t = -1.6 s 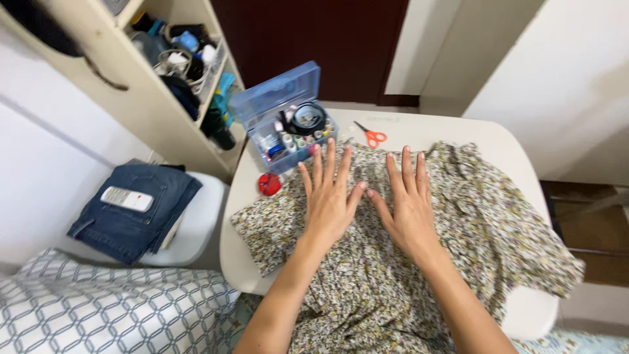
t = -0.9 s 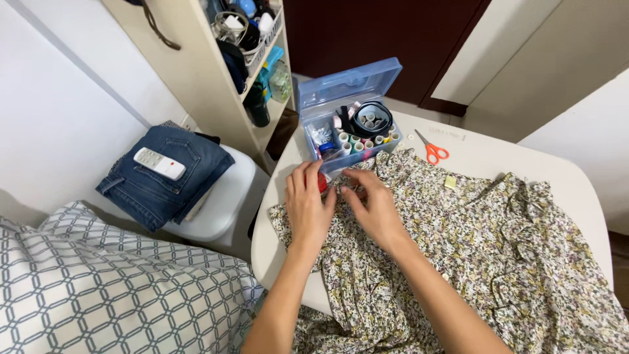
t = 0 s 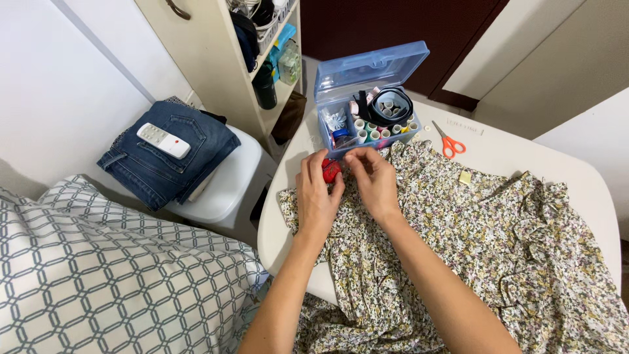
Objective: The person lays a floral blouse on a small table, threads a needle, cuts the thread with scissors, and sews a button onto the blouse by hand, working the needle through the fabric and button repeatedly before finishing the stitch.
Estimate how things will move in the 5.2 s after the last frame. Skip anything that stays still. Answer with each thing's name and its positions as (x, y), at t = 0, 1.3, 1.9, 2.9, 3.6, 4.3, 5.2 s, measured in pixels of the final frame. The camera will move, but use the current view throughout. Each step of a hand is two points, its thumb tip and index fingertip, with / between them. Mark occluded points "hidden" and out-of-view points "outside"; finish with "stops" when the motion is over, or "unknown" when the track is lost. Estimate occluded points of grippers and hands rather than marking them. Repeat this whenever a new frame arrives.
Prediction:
white thread spool: hidden hidden hidden outside (622, 242) (550, 214) (485, 203)
left hand: (339, 176)/(324, 150) (381, 172)/(381, 167) (371, 176)/(370, 175) (590, 260)/(592, 250) (585, 235)/(594, 223) (525, 180)/(525, 180) (453, 195)/(456, 192)
right hand: (350, 159)/(348, 159) (396, 146)/(391, 136) (361, 127)/(367, 124) (607, 281)/outside (600, 257)/(612, 240) (567, 222)/(552, 222) (557, 218)/(555, 205)

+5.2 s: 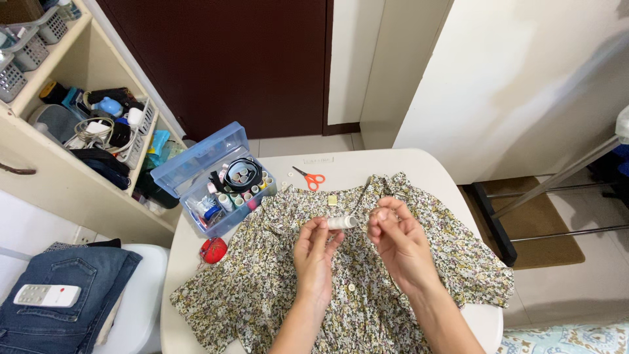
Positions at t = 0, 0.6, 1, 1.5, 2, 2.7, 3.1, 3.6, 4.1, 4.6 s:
white thread spool: (340, 223) (339, 237) (357, 261) stops
left hand: (321, 225)/(324, 221) (326, 228)/(328, 226) (337, 225)/(337, 225) (368, 217)/(371, 211) (354, 215)/(353, 209) (356, 229)/(347, 221) (349, 231)/(346, 223) (338, 230)/(338, 224) (341, 234)/(338, 227) (343, 236)/(342, 228)
right hand: (381, 214)/(378, 204) (403, 206)/(406, 202) (397, 209)/(399, 204) (382, 221)/(389, 211) (363, 234)/(387, 212) (370, 219)/(361, 214) (357, 215)/(349, 214) (371, 196)/(361, 197) (355, 226)/(351, 224) (354, 228)/(349, 224)

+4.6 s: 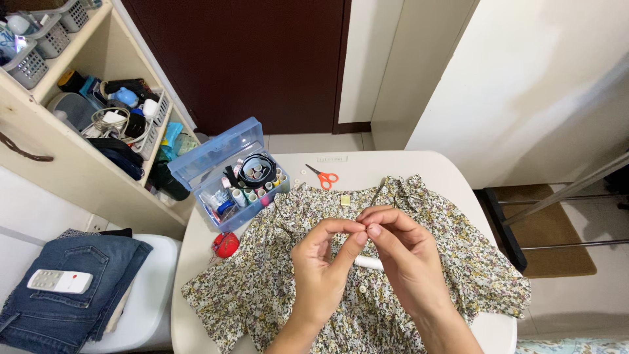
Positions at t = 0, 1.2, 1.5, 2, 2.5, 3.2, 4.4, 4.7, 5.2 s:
orange-handled scissors: (323, 177) (322, 175) (325, 175) (361, 184) (378, 218) (380, 219) (373, 217) (373, 218) (348, 163)
left hand: (363, 237)/(362, 229) (313, 198)/(318, 199) (315, 198)/(319, 197) (334, 194)/(338, 198) (356, 192)/(360, 196) (357, 191)/(361, 195) (356, 193)/(358, 196) (355, 194)/(357, 197) (322, 191)/(329, 194)
right hand: (374, 230)/(369, 226) (329, 181)/(333, 178) (337, 181)/(337, 174) (353, 198)/(357, 205) (370, 234)/(379, 235) (371, 232)/(384, 238) (365, 231)/(382, 230) (365, 232)/(376, 233) (343, 170)/(353, 173)

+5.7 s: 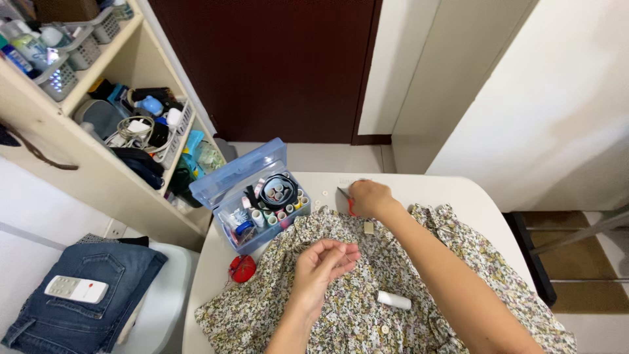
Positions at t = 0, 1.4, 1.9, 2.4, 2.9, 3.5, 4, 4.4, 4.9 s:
orange-handled scissors: (350, 201) (372, 243) stops
sewing needle: hidden hidden (435, 241) (433, 227) (459, 229) (468, 237) (468, 237) (464, 235) (462, 233)
left hand: (341, 246)/(347, 248) (412, 265)/(415, 259) (436, 256)/(439, 240) (436, 242)/(435, 225) (456, 242)/(457, 223) (465, 252)/(469, 232) (465, 252)/(469, 230) (462, 252)/(466, 230) (459, 250)/(463, 230)
right hand: (358, 203)/(358, 198) (427, 273)/(425, 263) (448, 260)/(449, 251) (443, 240)/(446, 231) (478, 245)/(484, 235) (487, 253)/(500, 253) (486, 252)/(500, 246) (483, 250)/(493, 249) (476, 249)/(491, 243)

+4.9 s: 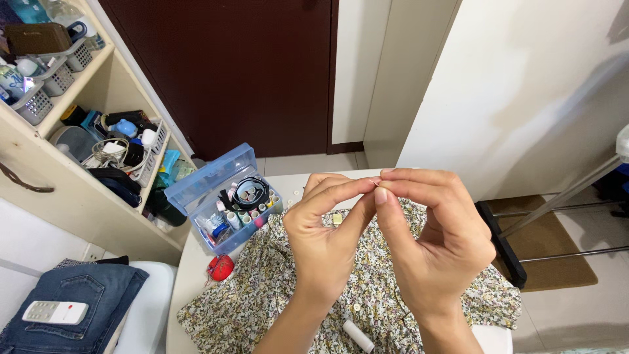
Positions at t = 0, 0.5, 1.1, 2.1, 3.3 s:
sewing needle: (376, 183) hidden hidden (352, 129) outside
left hand: (378, 198)/(375, 179) (371, 194)/(372, 176) (370, 192)/(375, 173) (350, 132)/(346, 129) (232, 1)/(228, 1)
right hand: (382, 190)/(389, 182) (378, 189)/(385, 177) (390, 182)/(390, 177) (353, 218)/(351, 230) (355, 244)/(354, 253)

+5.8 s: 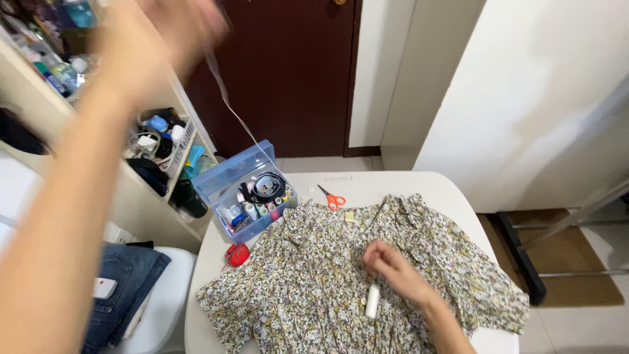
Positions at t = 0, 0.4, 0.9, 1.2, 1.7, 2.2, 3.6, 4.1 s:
orange-handled scissors: (332, 199) (332, 199) (332, 199) (332, 199) (332, 199) hidden (361, 309) (370, 299)
left hand: (233, 79)/(238, 81) (305, 272)/(308, 265) (367, 260)/(365, 240) (359, 255)/(357, 258) (349, 263)/(348, 266) (350, 265)/(349, 267) (353, 270)/(356, 270) (359, 265)/(361, 266)
right hand: (369, 260)/(367, 265) (375, 252)/(373, 257) (376, 251)/(376, 257) (367, 249)/(367, 255) (334, 198)/(337, 192) (343, 197)/(336, 188) (372, 323)/(361, 301) (369, 304)/(361, 292)

